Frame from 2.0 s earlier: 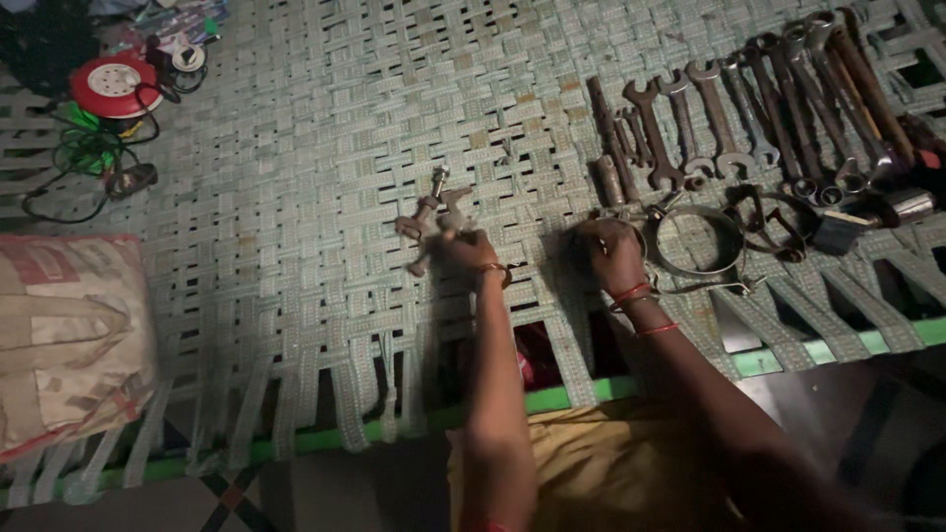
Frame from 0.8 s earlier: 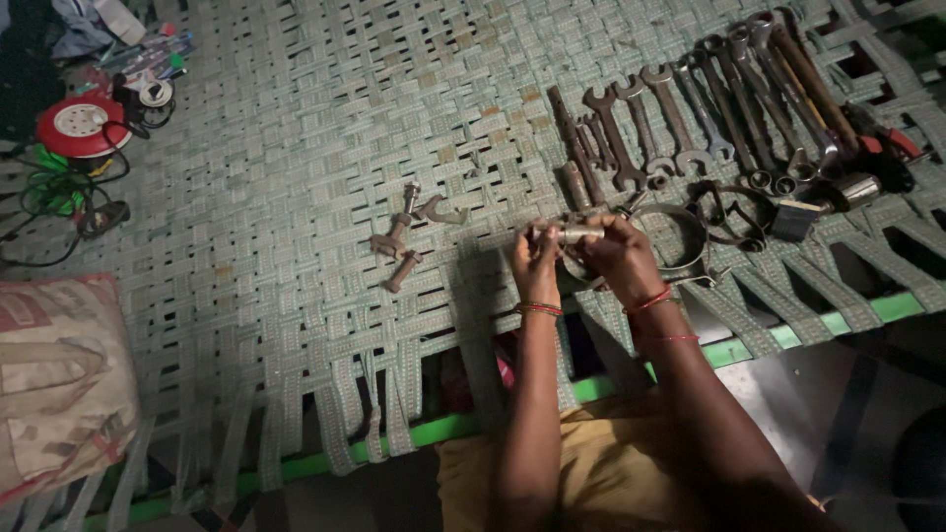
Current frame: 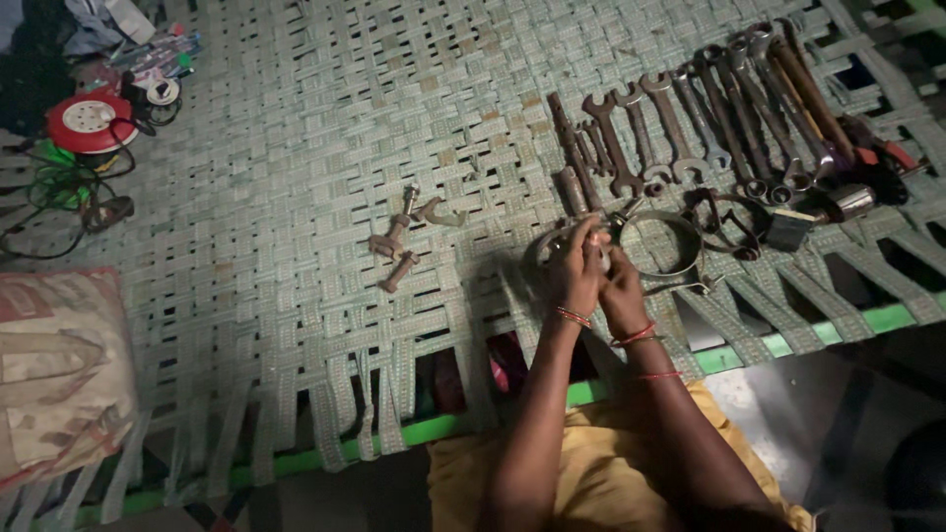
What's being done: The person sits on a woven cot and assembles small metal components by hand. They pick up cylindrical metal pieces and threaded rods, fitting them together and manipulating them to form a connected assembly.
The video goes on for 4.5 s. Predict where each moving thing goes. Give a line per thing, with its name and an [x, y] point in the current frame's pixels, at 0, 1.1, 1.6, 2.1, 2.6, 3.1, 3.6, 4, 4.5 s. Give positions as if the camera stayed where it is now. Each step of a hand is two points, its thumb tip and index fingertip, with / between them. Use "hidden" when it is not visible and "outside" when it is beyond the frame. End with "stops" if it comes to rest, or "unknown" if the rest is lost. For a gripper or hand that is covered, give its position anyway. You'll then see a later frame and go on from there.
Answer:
cylindrical metal socket tube: [596, 248] [613, 247] [638, 262] [636, 247] [613, 246] [607, 253] [605, 247] [596, 242] [613, 262]
left hand: [593, 238]/[596, 218] [626, 241]/[620, 225] [658, 268]/[661, 245] [638, 254]/[629, 227] [576, 245]/[594, 237] [587, 248]/[599, 237] [575, 245]/[580, 227] [574, 240]/[558, 220] [603, 252]/[609, 229]
right hand: [589, 264]/[588, 247] [638, 245]/[607, 243] [660, 252]/[650, 236] [671, 245]/[667, 220] [631, 263]/[645, 232] [618, 275]/[632, 247] [618, 266]/[630, 248] [617, 260]/[629, 247] [629, 246]/[610, 258]

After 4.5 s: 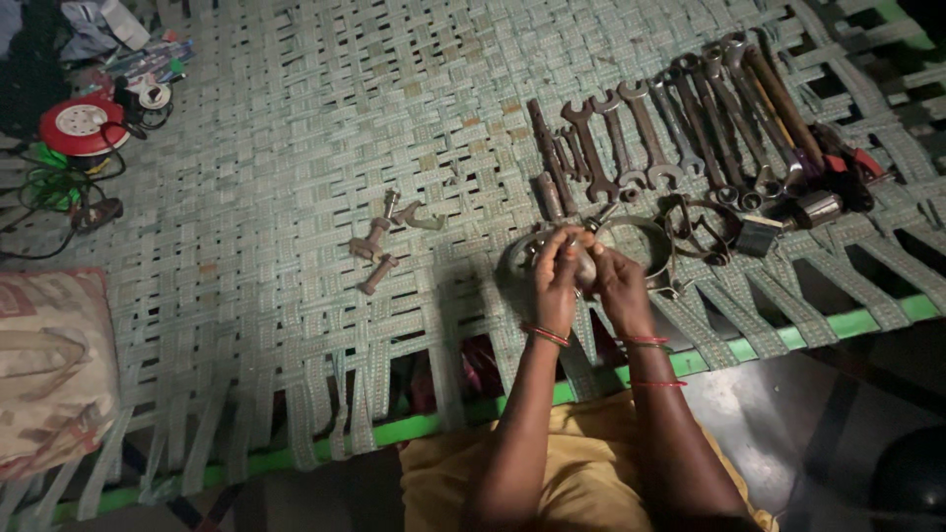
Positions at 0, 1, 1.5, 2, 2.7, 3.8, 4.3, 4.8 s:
cylindrical metal socket tube: [581, 263] [587, 254] [594, 248] [580, 255] [616, 264] [623, 264] [623, 266] [631, 264]
left hand: [566, 252]/[576, 230] [579, 236]/[574, 236] [593, 244]/[598, 222] [586, 245]/[575, 236] [623, 243]/[630, 238] [616, 245]/[631, 249] [622, 244]/[634, 249] [623, 249]/[645, 241]
right hand: [598, 247]/[581, 259] [583, 269]/[591, 248] [619, 248]/[594, 256] [587, 256]/[580, 253] [640, 239]/[610, 244] [648, 239]/[618, 246] [648, 240]/[618, 248] [658, 238]/[626, 253]

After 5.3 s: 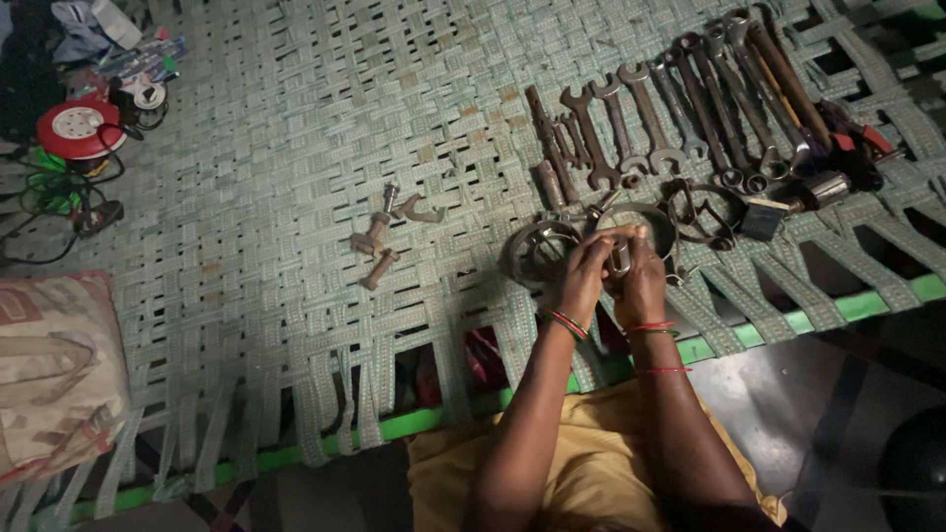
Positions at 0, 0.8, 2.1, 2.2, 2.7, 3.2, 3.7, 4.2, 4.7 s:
cylindrical metal socket tube: [619, 254] [622, 256] [539, 234] [543, 230] [526, 189] [516, 137] [513, 118] [525, 115] [521, 119]
left hand: [607, 236]/[628, 234] [619, 241]/[628, 236] [536, 223]/[553, 231] [541, 228]/[553, 236] [538, 205]/[548, 206] [538, 157]/[534, 158] [539, 135]/[530, 136] [554, 146]/[540, 149] [540, 152]/[529, 153]
right hand: [645, 230]/[610, 245] [646, 229]/[612, 236] [552, 264]/[547, 262] [557, 259]/[552, 262] [555, 225]/[555, 231] [552, 226]/[549, 215] [549, 231]/[553, 226] [548, 228]/[544, 214] [548, 221]/[559, 189]

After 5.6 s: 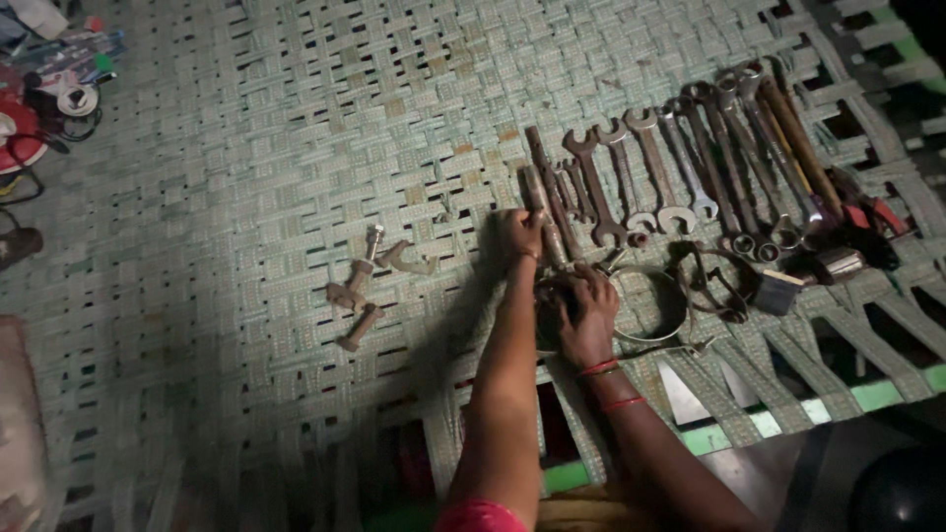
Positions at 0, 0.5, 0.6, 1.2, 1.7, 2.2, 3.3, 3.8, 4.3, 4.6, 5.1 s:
rusty bolt with nut: [359, 327] [359, 327] [359, 327] [359, 327] [359, 327] [372, 320] [539, 347] [543, 366] [536, 373] [547, 390] [547, 376]
left hand: [546, 210]/[529, 216] [543, 220]/[527, 226] [543, 221]/[528, 225] [522, 266]/[512, 254] [438, 296]/[429, 281] [403, 298]/[403, 282] [528, 315]/[535, 300] [541, 335]/[553, 316] [526, 332]/[541, 333] [535, 341]/[539, 329] [527, 341]/[526, 327]
right hand: [561, 303]/[565, 275] [562, 305]/[565, 278] [560, 304]/[565, 278] [560, 306]/[567, 277] [535, 314]/[527, 298] [526, 324]/[519, 310] [544, 348]/[530, 334] [551, 360]/[553, 380] [545, 362]/[542, 378] [558, 361]/[561, 391] [566, 339]/[565, 372]

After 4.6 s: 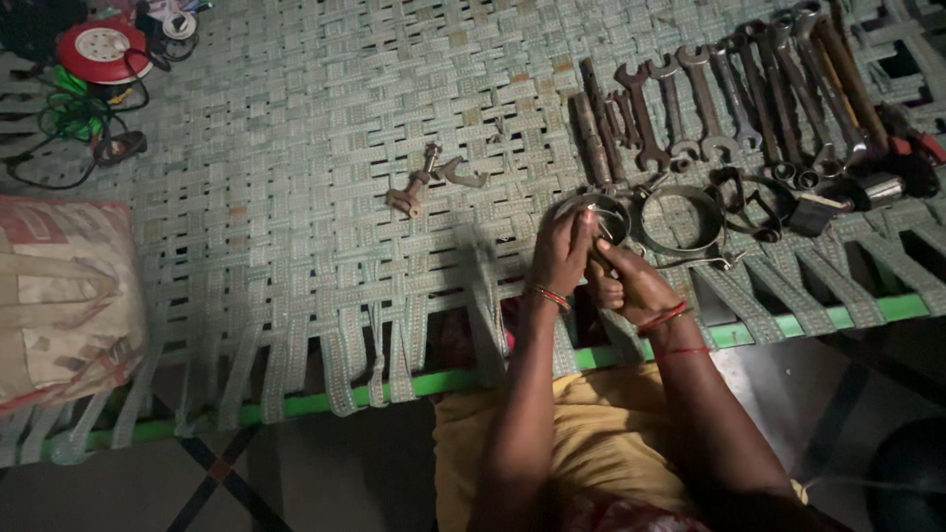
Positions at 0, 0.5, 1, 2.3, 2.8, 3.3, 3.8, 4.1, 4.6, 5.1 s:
rusty bolt with nut: [594, 245] [593, 244] [618, 240] [544, 213] hidden hidden hidden hidden [494, 220] [494, 220]
broken open-end wrench piece: [464, 179] [464, 179] [464, 179] [464, 179] [464, 179] [459, 179] [479, 168] [543, 161] [563, 176] [562, 177]
left hand: [585, 215]/[587, 212] [576, 220]/[575, 213] [600, 218]/[597, 213] [553, 208]/[544, 205] [501, 210]/[496, 203] [490, 187]/[472, 171] [497, 185]/[498, 184] [542, 195]/[554, 186] [543, 207]/[556, 185] [558, 203]/[564, 198]
right hand: [602, 242]/[602, 268] [609, 230]/[605, 266] [639, 215]/[622, 235] [562, 228]/[569, 211] [509, 252]/[505, 221] [536, 235]/[531, 208] [555, 233]/[540, 217] [560, 223]/[560, 204] [557, 216]/[553, 205] [562, 221]/[560, 206]

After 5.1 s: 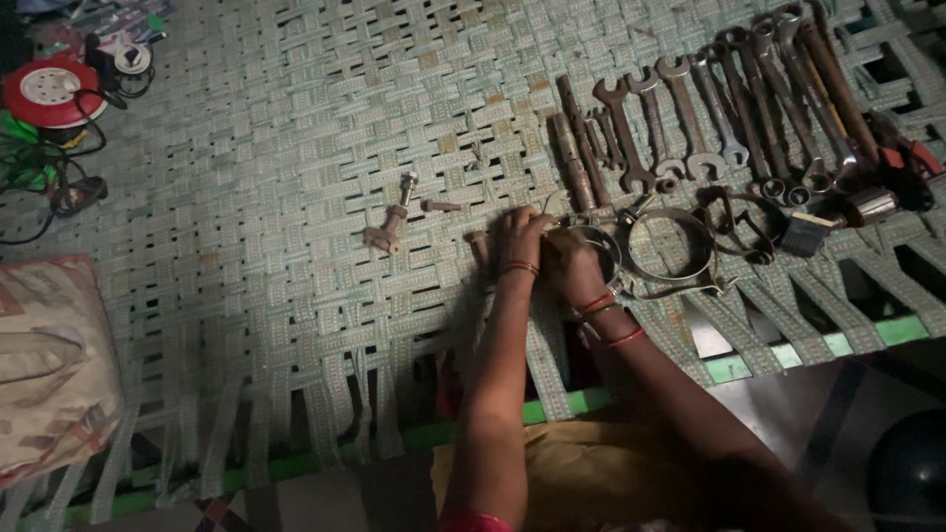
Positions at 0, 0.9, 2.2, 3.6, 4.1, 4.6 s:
broken open-end wrench piece: [545, 207] [538, 203] [575, 191] [651, 161] [645, 131] hidden
left hand: [544, 226]/[550, 220] [543, 224]/[537, 212] [562, 207]/[569, 215] [604, 222]/[587, 194] stops
right hand: [549, 250]/[546, 235] [562, 262]/[559, 230] [587, 223]/[588, 214] [654, 160]/[658, 153] [652, 140]/[653, 132] [645, 154]/[644, 147]

